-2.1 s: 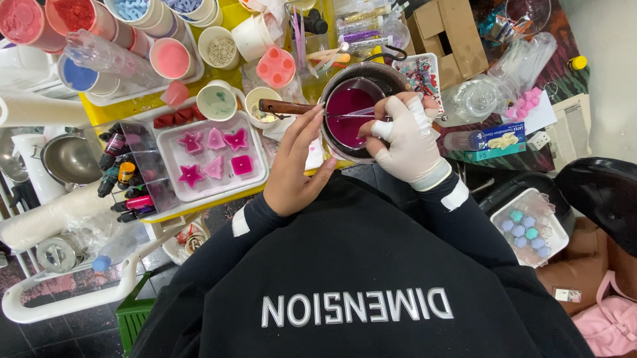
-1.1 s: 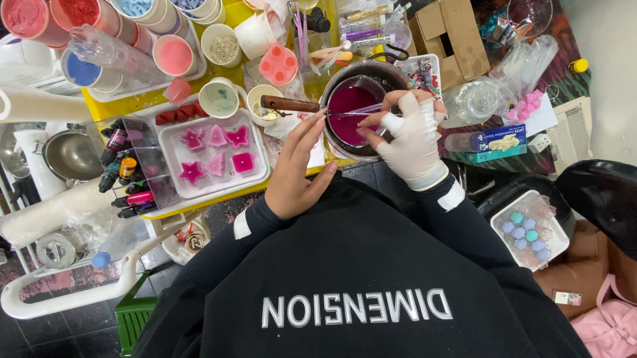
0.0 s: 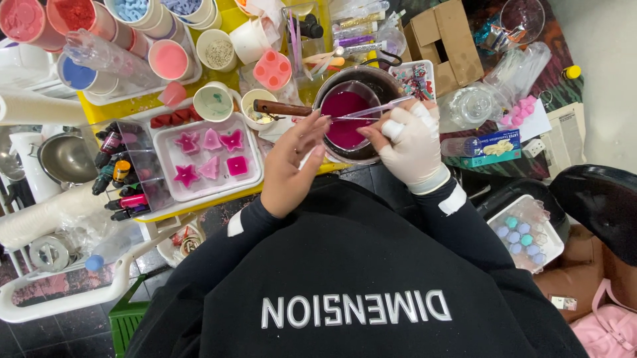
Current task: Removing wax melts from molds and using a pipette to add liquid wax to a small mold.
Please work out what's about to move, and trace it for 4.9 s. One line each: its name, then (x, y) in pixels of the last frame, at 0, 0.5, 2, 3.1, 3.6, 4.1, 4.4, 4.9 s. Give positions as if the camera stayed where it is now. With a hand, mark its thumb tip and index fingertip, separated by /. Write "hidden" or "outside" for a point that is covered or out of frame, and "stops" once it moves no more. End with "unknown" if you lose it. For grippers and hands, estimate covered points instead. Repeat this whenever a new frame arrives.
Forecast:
left hand: (322, 149)/(315, 111) (318, 144)/(319, 104) (320, 157)/(309, 112) (314, 158)/(300, 115) (315, 158)/(305, 114) (306, 139)/(313, 107) (325, 154)/(320, 109) (334, 170)/(328, 116)
right hand: (362, 131)/(367, 125) (356, 149)/(356, 133) (365, 145)/(371, 136) (355, 137)/(365, 134) (361, 130)/(359, 120) (357, 146)/(357, 131) (352, 150)/(352, 139) (353, 151)/(353, 142)

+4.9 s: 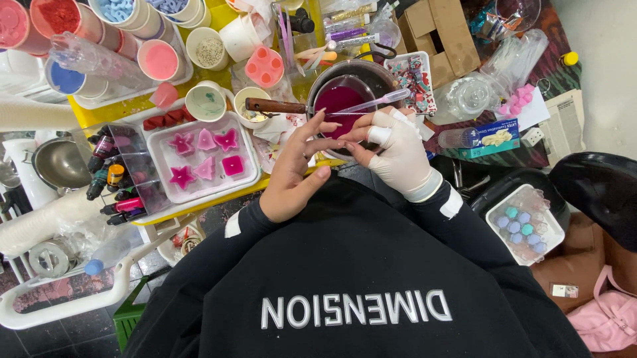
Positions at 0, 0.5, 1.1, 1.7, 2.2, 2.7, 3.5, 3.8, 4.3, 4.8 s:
left hand: (329, 169)/(321, 114) (317, 167)/(302, 111) (300, 147)/(291, 101) (302, 145)/(292, 100) (299, 146)/(290, 100) (301, 144)/(295, 100) (295, 148)/(286, 97) (266, 137)/(265, 91) (317, 170)/(303, 103) (336, 182)/(328, 116)
right hand: (348, 149)/(348, 140) (356, 135)/(356, 124) (356, 135)/(363, 129) (360, 138)/(360, 130) (355, 135)/(359, 128) (354, 129)/(355, 117) (357, 128)/(352, 114) (345, 135)/(353, 128) (343, 148)/(333, 133) (347, 147)/(344, 138)

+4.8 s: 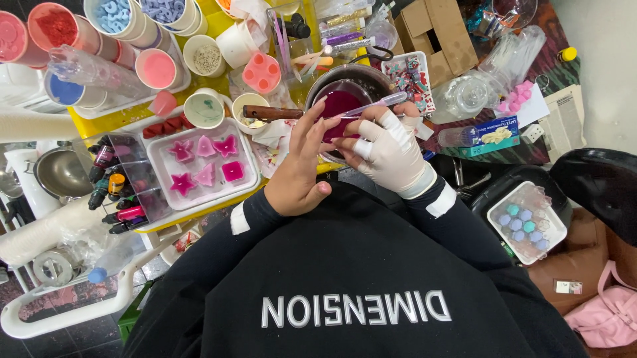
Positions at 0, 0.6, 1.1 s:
right hand: (343, 150)/(340, 141) (347, 151)/(345, 141) (359, 140)/(354, 122)

